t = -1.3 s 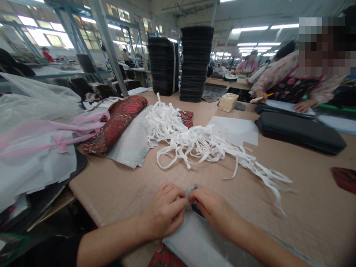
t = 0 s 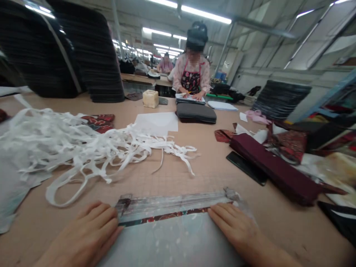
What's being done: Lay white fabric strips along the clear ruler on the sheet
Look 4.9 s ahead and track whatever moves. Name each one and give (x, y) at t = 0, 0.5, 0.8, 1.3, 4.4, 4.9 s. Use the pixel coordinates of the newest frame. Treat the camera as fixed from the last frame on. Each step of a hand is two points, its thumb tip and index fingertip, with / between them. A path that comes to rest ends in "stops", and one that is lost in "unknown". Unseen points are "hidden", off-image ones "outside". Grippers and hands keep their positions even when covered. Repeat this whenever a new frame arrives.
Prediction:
red patterned fabric sheet with grey backing: (170, 241) (224, 237) (227, 240) (230, 238) hidden hidden
left hand: (120, 226)/(115, 233) (227, 213)/(230, 210) (228, 210)/(233, 206) (225, 210)/(228, 210) unknown
right hand: (223, 220)/(208, 214) (245, 207)/(233, 203) (242, 203)/(234, 202) (234, 197)/(235, 198) (200, 226)/(200, 222) (185, 206)/(174, 211)

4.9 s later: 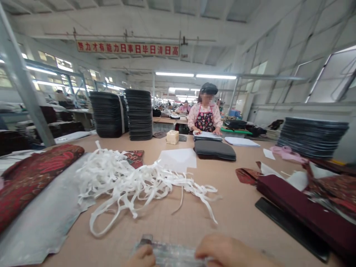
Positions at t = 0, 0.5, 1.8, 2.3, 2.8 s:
white fabric strip: hidden (165, 192) outside outside outside
right hand: (209, 264)/(196, 266) (171, 196)/(164, 189) unknown

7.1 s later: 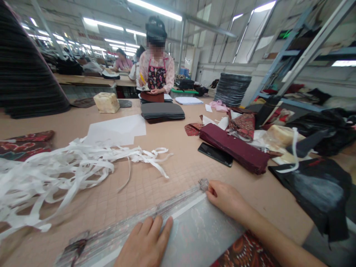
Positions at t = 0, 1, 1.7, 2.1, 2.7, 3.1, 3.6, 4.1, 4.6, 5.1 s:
white fabric strip: (177, 214) (168, 219) (199, 199) (201, 196) (201, 195) (201, 195) (203, 195) hidden hidden hidden
red patterned fabric sheet with grey backing: (192, 237) (192, 237) (212, 239) (212, 235) (206, 236) (203, 236) (204, 236) (206, 238) (210, 243) outside
right hand: (213, 191)/(213, 195) (219, 203)/(217, 211) (219, 205)/(218, 208) (212, 191)/(211, 194) (214, 190)/(211, 194) (213, 194)/(206, 196) (214, 192)/(212, 195) (213, 194)/(207, 196) (212, 202)/(203, 198) (210, 204)/(202, 205)

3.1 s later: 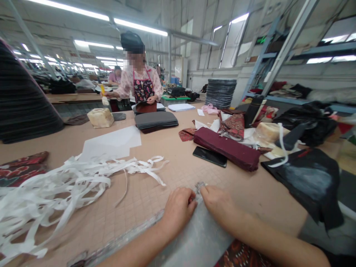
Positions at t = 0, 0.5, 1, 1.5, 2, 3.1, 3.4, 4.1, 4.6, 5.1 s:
red patterned fabric sheet with grey backing: (196, 237) (196, 237) (198, 238) (201, 242) outside hidden hidden hidden hidden hidden
left hand: (193, 202)/(194, 201) (193, 202)/(194, 202) (196, 203)/(197, 204) (191, 213)/(194, 212) (135, 254)/(146, 250) outside outside outside outside outside
right hand: (209, 196)/(203, 199) (210, 194)/(208, 197) (209, 196)/(204, 199) (209, 204)/(200, 202) (207, 207)/(199, 209) (160, 262)/(138, 266) outside outside outside outside

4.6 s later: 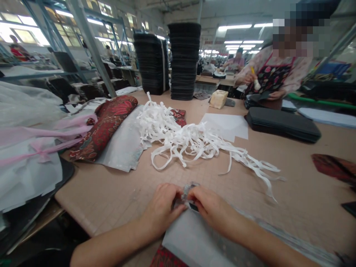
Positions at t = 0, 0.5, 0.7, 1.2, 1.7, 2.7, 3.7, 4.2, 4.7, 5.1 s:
red patterned fabric sheet with grey backing: (203, 243) (204, 243) (203, 242) (204, 242) (247, 259) outside outside hidden hidden hidden
left hand: (183, 203)/(183, 198) (184, 212)/(188, 208) (185, 213)/(189, 209) (186, 211)/(190, 206) (205, 208)/(196, 212) outside (246, 235)/(248, 235) unknown
right hand: (198, 201)/(188, 203) (190, 195)/(190, 202) (191, 193)/(189, 200) (195, 192)/(190, 195) outside/(301, 265) outside outside outside (302, 264)/(292, 266) outside

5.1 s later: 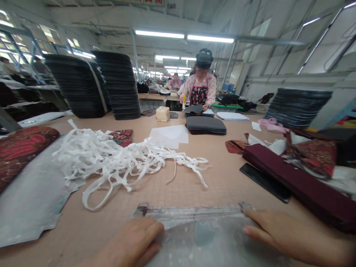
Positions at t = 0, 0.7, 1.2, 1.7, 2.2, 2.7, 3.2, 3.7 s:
white fabric strip: hidden (171, 155) (183, 145) (217, 150) (221, 152) (229, 153) (223, 166) (229, 178)
left hand: (154, 244)/(163, 239) (158, 178)/(164, 175) (155, 158)/(154, 148) (167, 154)/(170, 146) (200, 162)/(198, 159) (213, 152)/(216, 140) (195, 162)/(193, 169) (205, 202)/(205, 194)
right hand: (239, 226)/(239, 222) (178, 159)/(178, 161) (200, 144)/(199, 145) (236, 134)/(234, 134) (262, 127)/(261, 132) (245, 150)/(247, 157) (255, 170)/(247, 176) (223, 179)/(226, 180)

